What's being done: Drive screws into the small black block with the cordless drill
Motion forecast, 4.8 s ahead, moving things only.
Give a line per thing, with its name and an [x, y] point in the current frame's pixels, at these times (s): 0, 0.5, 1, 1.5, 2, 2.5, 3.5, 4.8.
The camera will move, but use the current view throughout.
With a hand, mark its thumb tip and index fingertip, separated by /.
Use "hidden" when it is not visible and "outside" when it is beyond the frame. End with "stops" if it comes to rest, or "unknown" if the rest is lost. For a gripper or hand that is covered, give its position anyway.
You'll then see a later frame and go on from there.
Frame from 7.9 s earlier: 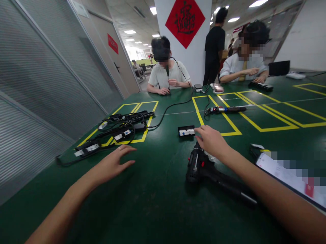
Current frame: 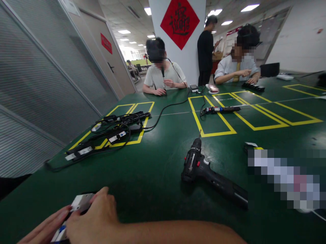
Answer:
small black block with white face: hidden [135, 157] [183, 134] [183, 133] [182, 134] [182, 134] [182, 133] [181, 131]
black and red cordless drill: [202, 171] [202, 171] [202, 171] [203, 173] [202, 170] [227, 153] [233, 163] [225, 163]

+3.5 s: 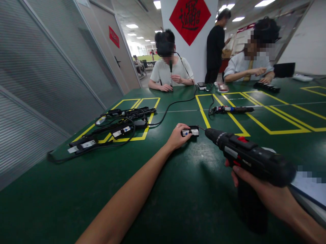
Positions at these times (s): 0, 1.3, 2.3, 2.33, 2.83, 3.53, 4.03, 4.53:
black and red cordless drill: [250, 169] [239, 169] [243, 165] [242, 165] [241, 165] [241, 164] [241, 164] [232, 167]
right hand: [235, 165]/[233, 169] [224, 167]/[220, 162] [228, 160]/[225, 165] [228, 160]/[224, 165] [226, 160]/[222, 162] [225, 160]/[221, 161] [226, 159]/[222, 161] [213, 163]/[211, 147]

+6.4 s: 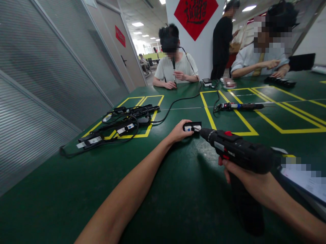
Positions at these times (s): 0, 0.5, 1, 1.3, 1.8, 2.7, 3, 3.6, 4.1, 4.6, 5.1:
right hand: [223, 160]/[225, 175] [224, 158]/[221, 166] [224, 157]/[221, 163] [225, 157]/[221, 163] [226, 157]/[222, 163] [226, 157]/[222, 164] [224, 157]/[223, 164] [225, 157]/[222, 163] [225, 157]/[224, 165] [225, 155]/[223, 162] [225, 157]/[223, 162]

